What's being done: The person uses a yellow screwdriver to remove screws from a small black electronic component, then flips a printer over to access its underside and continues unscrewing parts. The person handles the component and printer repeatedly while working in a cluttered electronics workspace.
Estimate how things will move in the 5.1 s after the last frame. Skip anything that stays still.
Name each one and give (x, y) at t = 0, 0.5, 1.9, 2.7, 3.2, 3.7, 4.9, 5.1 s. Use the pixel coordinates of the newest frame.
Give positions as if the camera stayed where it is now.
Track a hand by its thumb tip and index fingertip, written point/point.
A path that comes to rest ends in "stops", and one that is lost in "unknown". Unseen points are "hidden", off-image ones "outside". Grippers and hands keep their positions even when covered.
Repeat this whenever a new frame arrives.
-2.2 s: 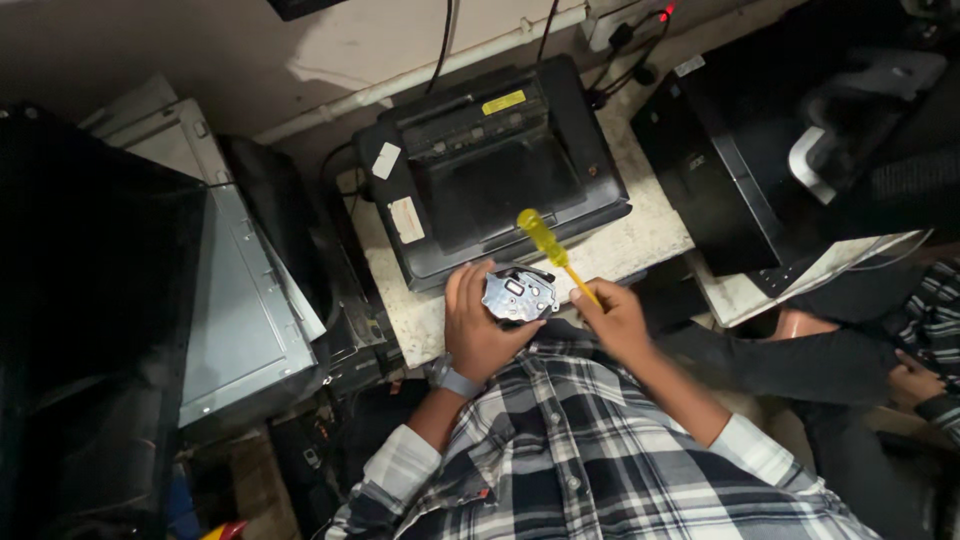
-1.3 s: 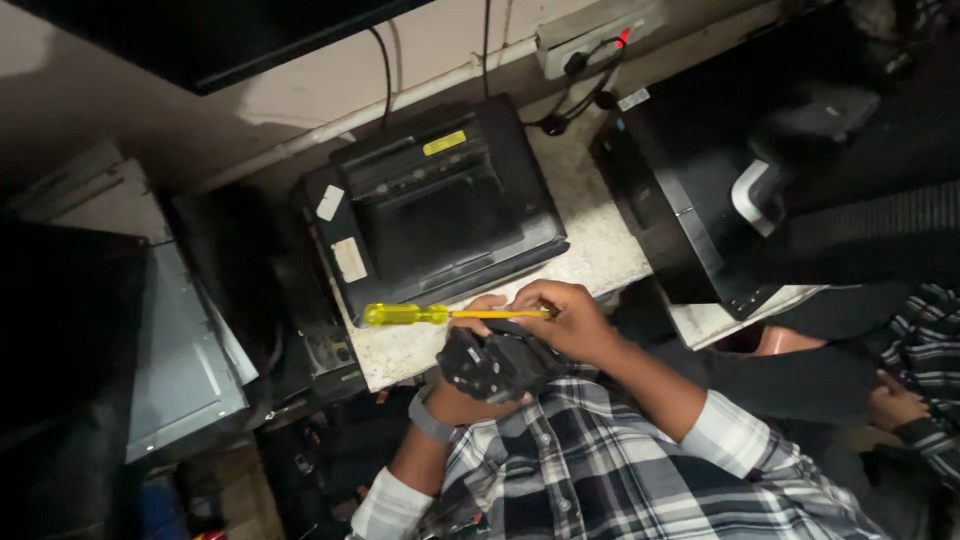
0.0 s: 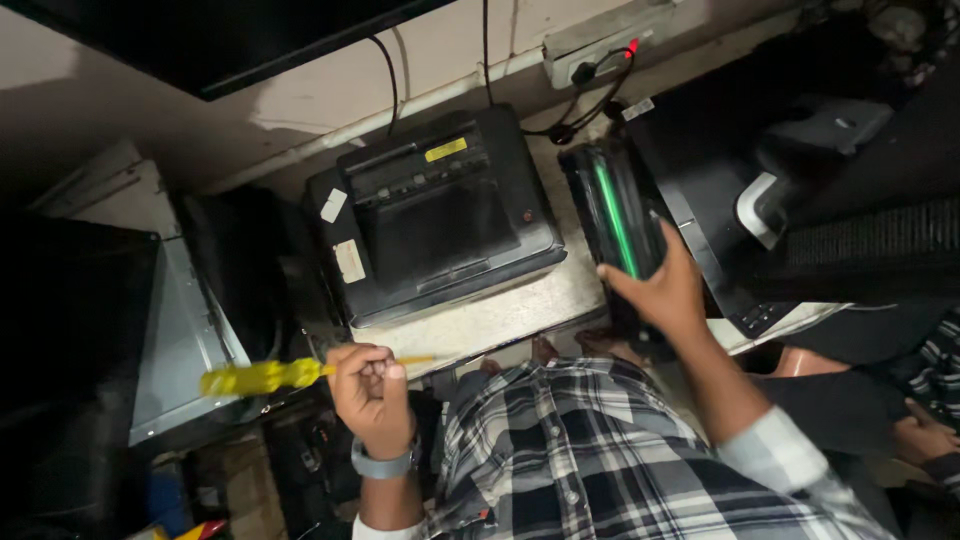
yellow screwdriver: (342, 369) (381, 368) (343, 307) (341, 272) (352, 324) (370, 386) (357, 398) (354, 400)
black toner cartridge: (618, 233) (582, 199) (565, 206) stops
black laser printer: (435, 218) (435, 218) (442, 214) (439, 224) (443, 253) (475, 275) (480, 298) (468, 302)
left hand: (397, 361)/(384, 352) (419, 366)/(415, 357) (385, 289)/(350, 289) (392, 275)/(347, 277) (410, 323)/(349, 322) (443, 386)/(373, 369) (436, 378)/(418, 357) (415, 420)/(358, 385)
right hand: (606, 275)/(650, 222) (578, 240)/(610, 186) (545, 201)/(570, 180) (517, 214)/(547, 181) (536, 255)/(570, 214) (562, 321)/(606, 280) (555, 348)/(567, 306) (610, 361)/(590, 269)

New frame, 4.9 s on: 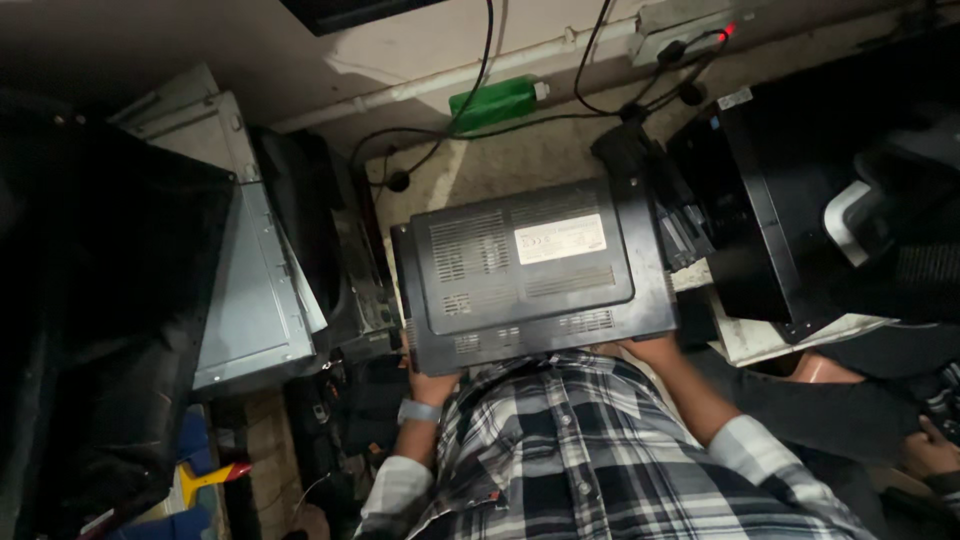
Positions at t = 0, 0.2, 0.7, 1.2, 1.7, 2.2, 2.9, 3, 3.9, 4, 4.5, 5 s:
yellow screwdriver: (400, 360) (399, 362) (390, 334) (381, 271) (420, 378) (420, 403) (354, 287) (352, 279) (557, 356) (636, 298) (682, 247) (682, 239)
black laser printer: (533, 274) (535, 279) (531, 260) (523, 260) (511, 275) (515, 276) (500, 254) (499, 256) (519, 265) stops
left hand: (472, 348)/(456, 325) (459, 389)/(402, 347) (427, 333)/(392, 314) (397, 242)/(384, 252) (423, 392)/(431, 386) (457, 396)/(428, 390) (367, 286)/(365, 289) (363, 275)/(363, 280) (583, 370)/(625, 357) (653, 312)/(679, 289) (688, 264)/(700, 242) (687, 256)/(700, 234)
right hand: (595, 332)/(614, 291) (669, 353)/(650, 258) (639, 218)/(650, 191) (619, 310)/(651, 295) (585, 396)/(602, 384) (616, 176)/(607, 155) (633, 268)/(642, 255) (630, 278)/(641, 268) (665, 337)/(635, 309) (662, 322)/(642, 303) (651, 278)/(643, 259) (650, 277)/(643, 262)

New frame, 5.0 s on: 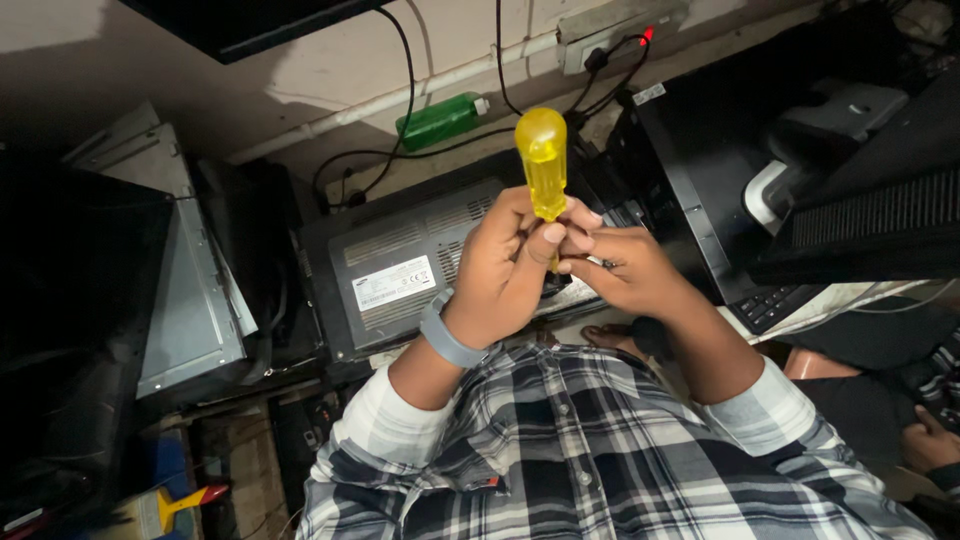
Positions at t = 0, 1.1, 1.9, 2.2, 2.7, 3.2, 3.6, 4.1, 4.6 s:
yellow screwdriver: (550, 214) (563, 236) (617, 214) (624, 194) (676, 214) (581, 245) (582, 239) (576, 220) (571, 238)
left hand: (556, 229)/(568, 208) (574, 251)/(576, 223) (586, 265)/(577, 246) (584, 252)/(582, 228) (580, 289)/(592, 273) (574, 266)/(557, 251) (565, 271)/(569, 254) (579, 263)/(566, 230) (568, 271)/(558, 249)
right hand: (569, 265)/(559, 250) (571, 273)/(562, 256) (577, 200)/(659, 122) (634, 215)/(633, 156) (836, 214)/(701, 231) (560, 259)/(579, 188) (619, 208)/(583, 194) (569, 233)/(579, 198) (559, 252)/(558, 225)

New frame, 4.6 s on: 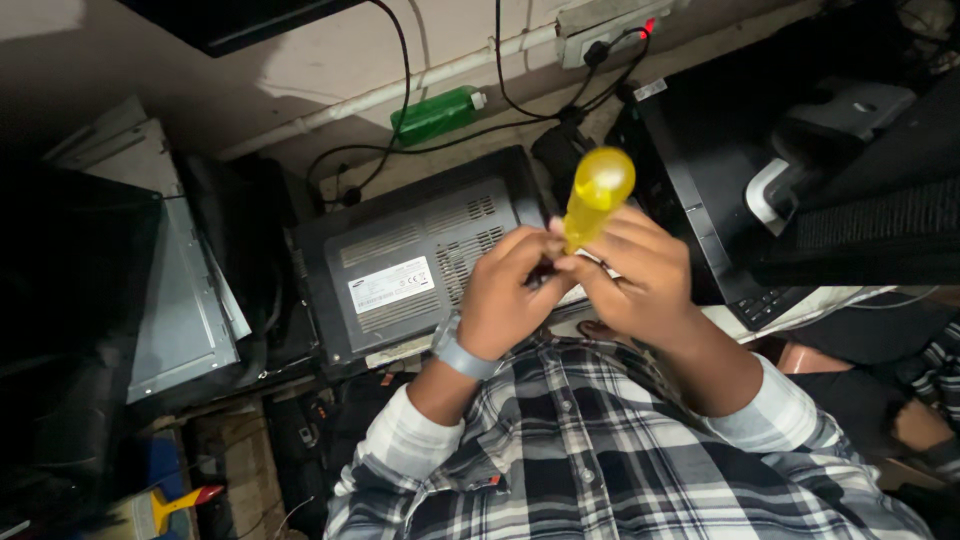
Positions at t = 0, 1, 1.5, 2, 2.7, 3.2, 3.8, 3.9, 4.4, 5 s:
yellow screwdriver: (574, 240) (554, 261) (501, 281) (349, 372) (308, 370) (295, 365) (304, 361) stops
left hand: (571, 273)/(560, 250) (563, 280)/(553, 262) (543, 289)/(534, 279) (472, 297)/(460, 298) (423, 305)/(410, 304) (412, 305)/(399, 304) stops
right hand: (563, 254)/(563, 227) (565, 295)/(563, 258) (561, 292)/(556, 281) (562, 298)/(554, 285) (565, 298)/(556, 286) (560, 298)/(561, 285) (569, 320)/(556, 290) (559, 314)/(557, 280) (562, 303)/(553, 284) (710, 164)/(715, 159)

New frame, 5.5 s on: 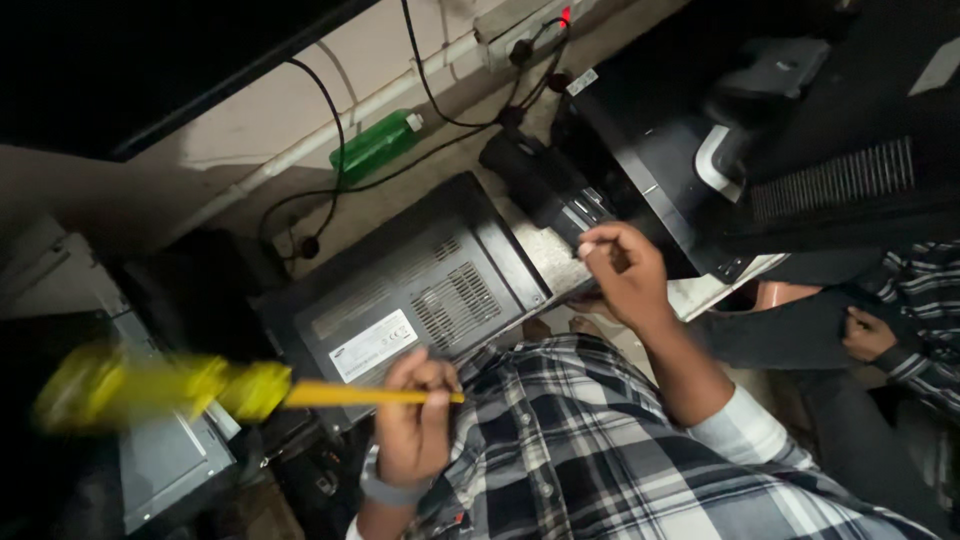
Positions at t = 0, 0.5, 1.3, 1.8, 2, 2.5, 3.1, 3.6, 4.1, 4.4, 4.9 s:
yellow screwdriver: (307, 393) (560, 232) (612, 165) (624, 169) (630, 165) (625, 165) (617, 150) (632, 160) (610, 162) (617, 156) (600, 136)
left hand: (444, 387)/(427, 347) (529, 319)/(523, 274) (516, 332)/(487, 292) (520, 325)/(489, 286) (521, 320)/(490, 280) (521, 320)/(490, 279) (534, 285)/(521, 238) (533, 246)/(535, 241) (508, 219)/(512, 201) (515, 217)/(519, 198) (537, 229)/(538, 222)
right hand: (585, 249)/(585, 237) (549, 265)/(535, 237) (615, 158)/(608, 152) (628, 159)/(624, 153) (636, 152)/(630, 147) (630, 155)/(625, 150) (614, 157)/(610, 135) (668, 115)/(673, 103) (699, 77)/(667, 86) (720, 76)/(677, 106) (612, 119)/(604, 120)

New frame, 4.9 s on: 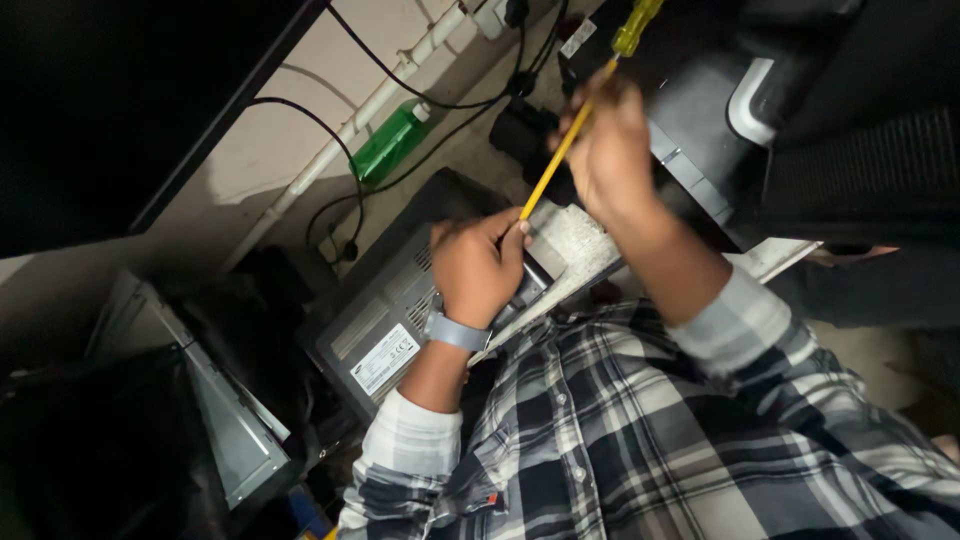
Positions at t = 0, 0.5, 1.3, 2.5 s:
yellow screwdriver: (586, 108) (599, 112) (608, 117) (611, 122)
left hand: (525, 224)/(528, 215) (528, 229)/(525, 213) (527, 234)/(524, 220) (525, 238)/(520, 243)
right hand: (601, 83)/(596, 84) (548, 174)/(544, 175) (548, 185)/(548, 155) (566, 128)/(576, 188)

